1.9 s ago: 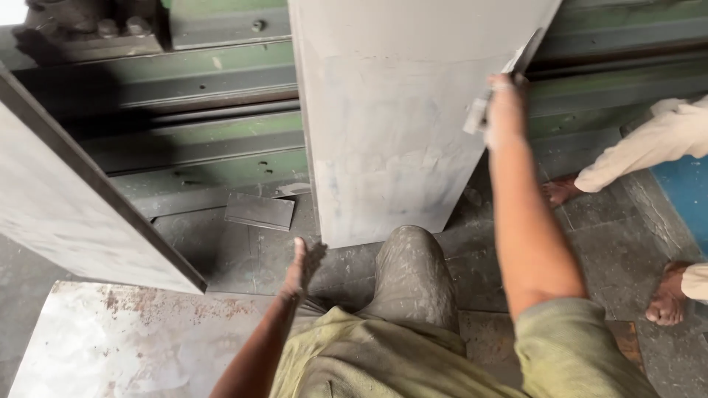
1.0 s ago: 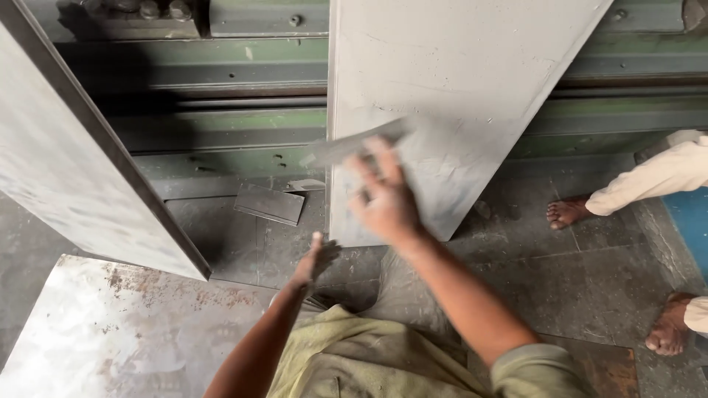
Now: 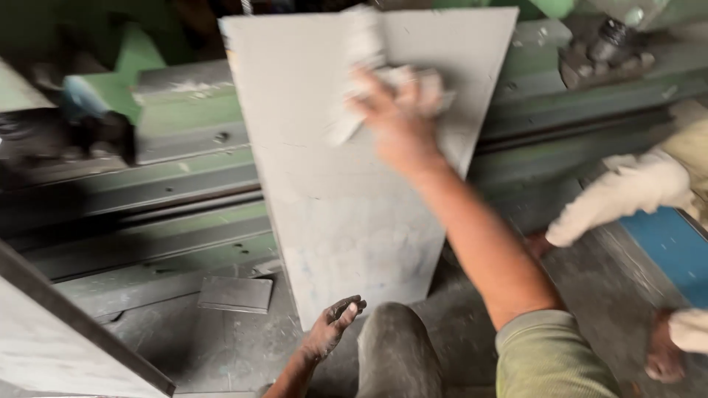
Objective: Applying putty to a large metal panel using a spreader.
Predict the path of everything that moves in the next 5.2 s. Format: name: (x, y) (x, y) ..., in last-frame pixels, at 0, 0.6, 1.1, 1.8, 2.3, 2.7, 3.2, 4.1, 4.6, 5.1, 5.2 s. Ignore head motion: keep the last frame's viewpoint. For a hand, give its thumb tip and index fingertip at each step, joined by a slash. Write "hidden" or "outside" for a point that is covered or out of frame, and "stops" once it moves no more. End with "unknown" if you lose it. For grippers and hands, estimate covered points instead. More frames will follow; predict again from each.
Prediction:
wide putty spreader: (371, 80) (490, 182) (536, 90) (362, 292) (338, 117) (319, 64) (470, 69) (428, 302) (397, 257) (400, 314) (430, 213)
left hand: (350, 308)/(355, 304) (343, 315)/(344, 308) (343, 313)/(345, 299) (310, 273)/(369, 257) (220, 280)/(272, 246) (317, 302)/(358, 295) (344, 268)/(380, 266) (371, 260)/(417, 248) (304, 265)/(373, 248) (256, 263)/(327, 229) (208, 270)/(287, 210)
right hand: (386, 116)/(355, 100) (492, 210)/(481, 183) (535, 123)/(509, 108) (393, 310)/(369, 293) (366, 157)/(335, 153) (351, 100)/(320, 92) (491, 111)/(465, 96) (443, 316)/(418, 298) (414, 290)/(400, 282) (412, 317)/(387, 302) (451, 246)/(444, 214)

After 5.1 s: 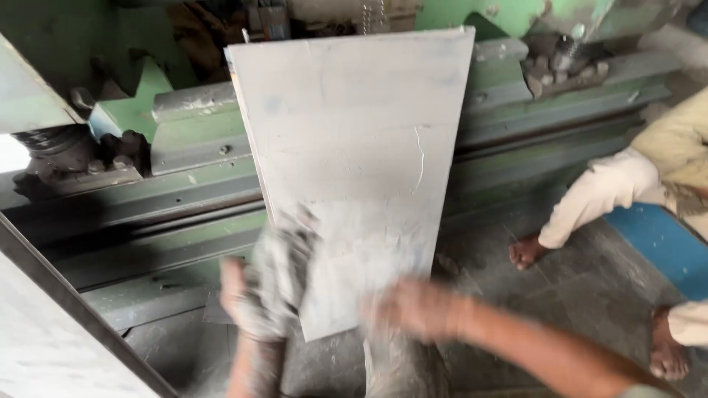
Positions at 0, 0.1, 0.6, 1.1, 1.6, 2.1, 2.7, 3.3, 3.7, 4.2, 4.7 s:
wide putty spreader: (374, 315) (395, 218) (515, 47) (310, 85) (354, 317) (342, 367) (408, 190) (220, 217) (447, 243) (431, 139) (343, 282)
left hand: (228, 267)/(294, 233) (182, 273)/(256, 218) (253, 314)/(304, 300) (206, 315)/(258, 284) (163, 328)/(220, 277) (320, 282)/(346, 265) (298, 325)/(328, 332) (320, 297)/(332, 294) (269, 303)/(306, 301) (287, 290)/(308, 282) (308, 242)/(293, 229)
right hand: (386, 318)/(360, 304) (417, 247)/(407, 217) (489, 57)/(499, 49) (284, 108)/(315, 95) (347, 349)/(337, 342) (364, 338)/(338, 322) (386, 196)/(405, 188) (219, 238)/(242, 213) (450, 258)/(448, 234) (444, 169)/(436, 136) (370, 300)/(353, 286)

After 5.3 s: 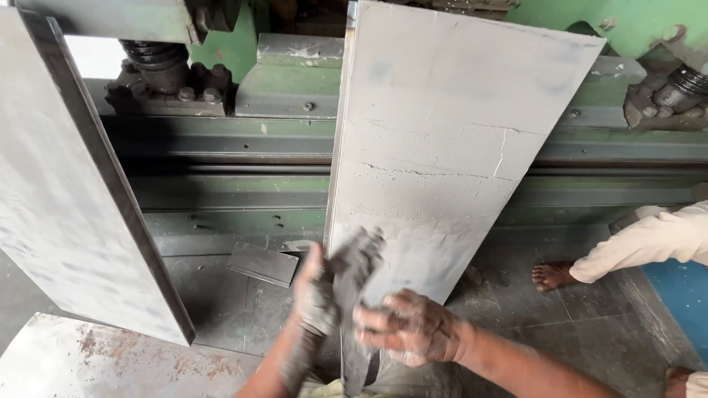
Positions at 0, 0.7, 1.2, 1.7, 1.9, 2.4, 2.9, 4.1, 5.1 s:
wide putty spreader: (356, 337) (367, 121) (563, 158) (518, 205) (441, 299) (420, 268) (368, 296) (550, 194) (440, 335)
left hand: (303, 241)/(360, 227) (332, 275)/(379, 277) (352, 265)/(388, 276) (352, 257)/(387, 240) (394, 264)/(435, 255) (327, 260)/(382, 252) (230, 242)/(292, 213) (342, 278)/(375, 284) (390, 283)/(429, 284)
right hand: (387, 333)/(362, 322) (392, 154)/(368, 138) (571, 186)/(554, 170) (516, 243)/(520, 213) (458, 316)/(443, 293) (429, 309)/(416, 285) (368, 291)/(363, 286) (561, 216)/(550, 202) (452, 354)/(439, 333)

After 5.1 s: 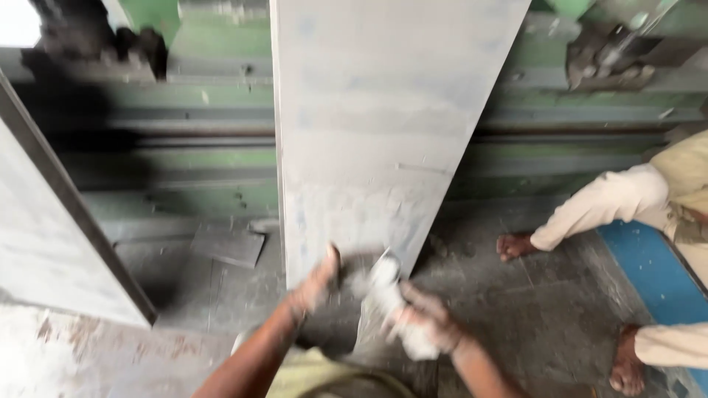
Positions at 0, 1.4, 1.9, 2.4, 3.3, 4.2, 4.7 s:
wide putty spreader: (389, 296) (331, 319) (445, 209) (303, 198) (296, 312) (383, 171) (485, 193)
left hand: (333, 246)/(378, 248) (308, 250)/(351, 242) (262, 266)/(285, 273) (319, 301)/(322, 294) (231, 230)/(291, 213) (325, 251)/(364, 264) (294, 262)/(332, 267)
right hand: (400, 313)/(388, 295) (348, 329)/(330, 309) (459, 209)/(440, 208) (274, 190)/(316, 186) (330, 317)/(304, 305) (394, 202)/(385, 178) (488, 220)/(479, 196)

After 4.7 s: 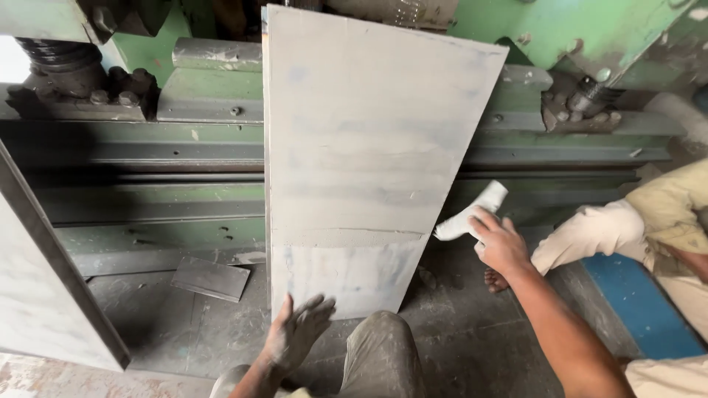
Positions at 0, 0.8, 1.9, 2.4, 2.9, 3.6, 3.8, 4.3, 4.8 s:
wide putty spreader: (473, 214) (355, 285) hidden (318, 158) (466, 177) (334, 155) (410, 172) (490, 184) (350, 257)
left hand: (285, 291)/(323, 293) (262, 254)/(315, 241) (312, 270)/(339, 260) unknown
right hand: (477, 240)/(468, 217) (374, 311)/(357, 277) unknown

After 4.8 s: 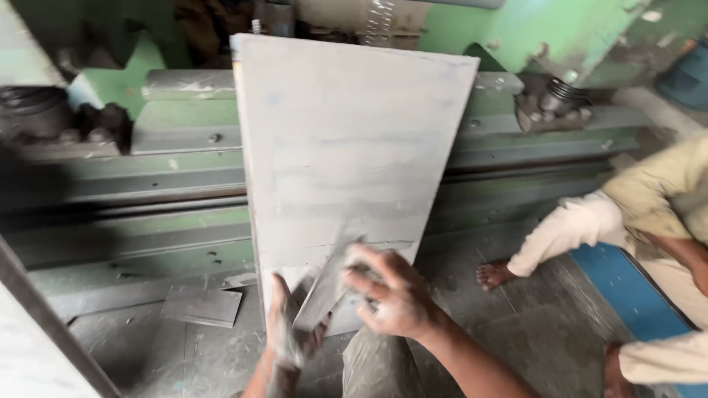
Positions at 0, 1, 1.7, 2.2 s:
wide putty spreader: (334, 279) (442, 214) (392, 94) (295, 237)
left hand: (271, 275)/(324, 269) (180, 391)/(225, 363) (223, 359)/(266, 339) (205, 358)/(243, 333)
right hand: (351, 293)/(340, 276) (459, 226)/(449, 202) (362, 105)/(372, 91) (301, 269)/(310, 250)

